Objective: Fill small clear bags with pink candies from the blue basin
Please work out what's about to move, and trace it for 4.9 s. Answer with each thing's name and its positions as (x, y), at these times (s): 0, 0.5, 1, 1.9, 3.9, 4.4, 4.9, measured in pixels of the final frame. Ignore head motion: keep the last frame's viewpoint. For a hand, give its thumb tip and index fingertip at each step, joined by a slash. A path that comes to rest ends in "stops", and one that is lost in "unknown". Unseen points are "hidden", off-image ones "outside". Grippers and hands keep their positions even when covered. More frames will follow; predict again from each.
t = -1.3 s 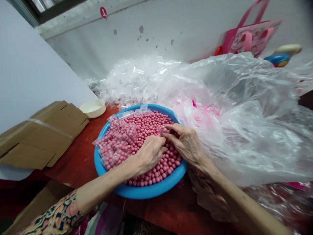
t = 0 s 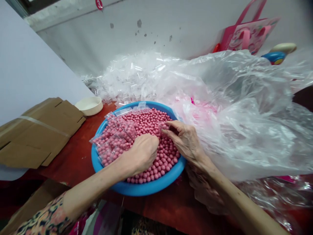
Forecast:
small clear candy bag: (157, 140) (156, 138) (149, 151) (127, 134) (133, 152) stops
small clear candy bag: (164, 127) (166, 124) (165, 127) (137, 135) (134, 142) stops
small clear candy bag: hidden hidden hidden hidden hidden (166, 125) (164, 136)
small clear candy bag: hidden hidden hidden hidden hidden (138, 115) (142, 125)
left hand: (155, 148)/(151, 153) (155, 140)/(154, 145) (150, 145)/(146, 153) (131, 144)/(132, 142) (136, 110)/(145, 106) (140, 109)/(145, 112) unknown
right hand: (163, 129)/(161, 129) (166, 126)/(164, 121) (165, 127)/(162, 126) (141, 137)/(142, 141) unknown

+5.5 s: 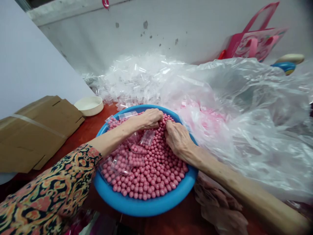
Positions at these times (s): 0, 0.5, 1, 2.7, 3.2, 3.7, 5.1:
left hand: (158, 123)/(158, 126) (159, 129)/(158, 132) (160, 126)/(155, 127) (145, 138)/(156, 133) (151, 133)/(152, 137) (157, 132)/(153, 133) (164, 135)/(158, 133)
right hand: (167, 133)/(164, 129) (174, 141)/(174, 147) (168, 130)/(166, 128) unknown

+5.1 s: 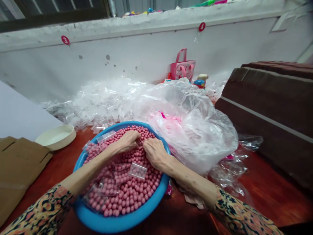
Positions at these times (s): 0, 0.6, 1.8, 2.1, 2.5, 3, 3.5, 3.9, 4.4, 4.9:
small clear candy bag: hidden (134, 140) hidden hidden (148, 149) (143, 145) (142, 142) (142, 140) (143, 144) (145, 148)
small clear candy bag: hidden (147, 142) (151, 138) (152, 136) (153, 137) (153, 137) (151, 138) (151, 138) (153, 136) (154, 136)
left hand: (143, 145)/(138, 145) (134, 143)/(135, 142) (132, 145)/(139, 147) (141, 147)/(143, 152) (148, 155)/(144, 156) (143, 151)/(139, 151) (143, 149)/(136, 148) (148, 148)/(145, 146) (138, 150)/(137, 151) (145, 154)/(145, 154)
right hand: (146, 150)/(145, 151) (147, 145)/(147, 147) (153, 140)/(150, 139) (154, 138)/(153, 137) (155, 137)/(154, 136) (154, 138)/(153, 138) (152, 141)/(152, 142) (153, 139)/(151, 139) (154, 139)/(152, 138) (155, 137)/(155, 136)

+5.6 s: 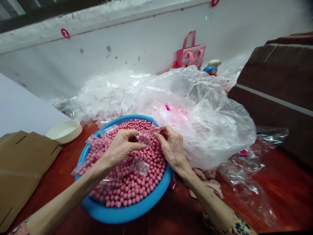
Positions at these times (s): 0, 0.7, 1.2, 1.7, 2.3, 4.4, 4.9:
small clear candy bag: (143, 139) (128, 169) (117, 178) hidden hidden hidden hidden
small clear candy bag: (156, 131) (148, 141) (132, 166) hidden hidden hidden hidden
large translucent plastic bag: (202, 117) (202, 117) (202, 117) (202, 117) (180, 102) (212, 126) (194, 118)
left hand: (148, 145)/(147, 140) (133, 175)/(130, 163) (111, 193)/(115, 175) (175, 183)/(187, 165) (174, 115)/(171, 119) (221, 193)/(217, 198) (195, 162)/(196, 154)
right hand: (156, 132)/(155, 131) (150, 145)/(150, 144) (135, 183)/(131, 181) (238, 165)/(254, 152) (237, 176)/(235, 182) unknown

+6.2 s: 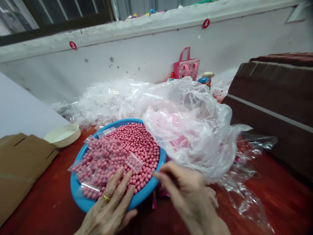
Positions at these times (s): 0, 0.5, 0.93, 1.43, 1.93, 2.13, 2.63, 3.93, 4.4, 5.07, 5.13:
small clear candy bag: (134, 163) (134, 163) (134, 163) (134, 163) (134, 163) (133, 162) hidden hidden (128, 152) (124, 132) (121, 130)
large translucent plastic bag: (188, 127) (195, 133) (195, 130) (196, 125) (177, 124) stops
left hand: (132, 202)/(134, 186) (145, 163)/(154, 150) (178, 138)/(174, 137) (167, 130)/(166, 128) (114, 146)/(119, 147) (107, 166)/(115, 162) (87, 197)/(97, 191) (108, 175)/(114, 170) (102, 181)/(108, 174) (90, 171)/(98, 167) (87, 165)/(96, 163)
right hand: (157, 165)/(160, 170) (174, 164)/(167, 155) (175, 135)/(171, 139) (178, 130)/(175, 133) (136, 154)/(136, 151) (137, 166)/(133, 157) (146, 144)/(148, 151) (136, 160)/(135, 168) (127, 155)/(130, 153) (121, 132)/(126, 134) (119, 131)/(124, 133)

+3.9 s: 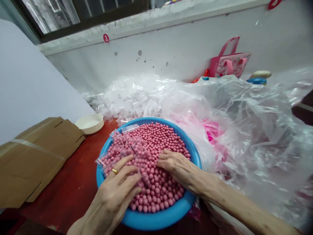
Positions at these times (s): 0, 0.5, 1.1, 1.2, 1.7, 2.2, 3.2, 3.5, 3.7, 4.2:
small clear candy bag: hidden (158, 160) (152, 134) (149, 131) (139, 142) hidden hidden hidden hidden hidden
small clear candy bag: (130, 129) (130, 129) (130, 129) (130, 129) (131, 127) (134, 124) (151, 171) (154, 188) (156, 195) (144, 184)
small clear candy bag: hidden hidden hidden hidden hidden (146, 124) (170, 150) (168, 155) (166, 159) (162, 168)
left hand: (136, 182)/(143, 177) (129, 187)/(136, 180) (120, 174)/(127, 171) (118, 167)/(126, 166) (124, 129)/(125, 128) (129, 126)/(130, 129) (153, 181)/(155, 164) (150, 199)/(155, 182) (148, 207)/(156, 190) (142, 189)/(141, 175)
right hand: (163, 169)/(160, 177) (158, 164)/(160, 161) (151, 134)/(155, 136) (147, 132)/(151, 134) (140, 137)/(140, 140) (146, 124)/(145, 125) (168, 151)/(167, 147) (174, 155)/(174, 160) (176, 162)/(169, 166) (165, 175)/(167, 171)

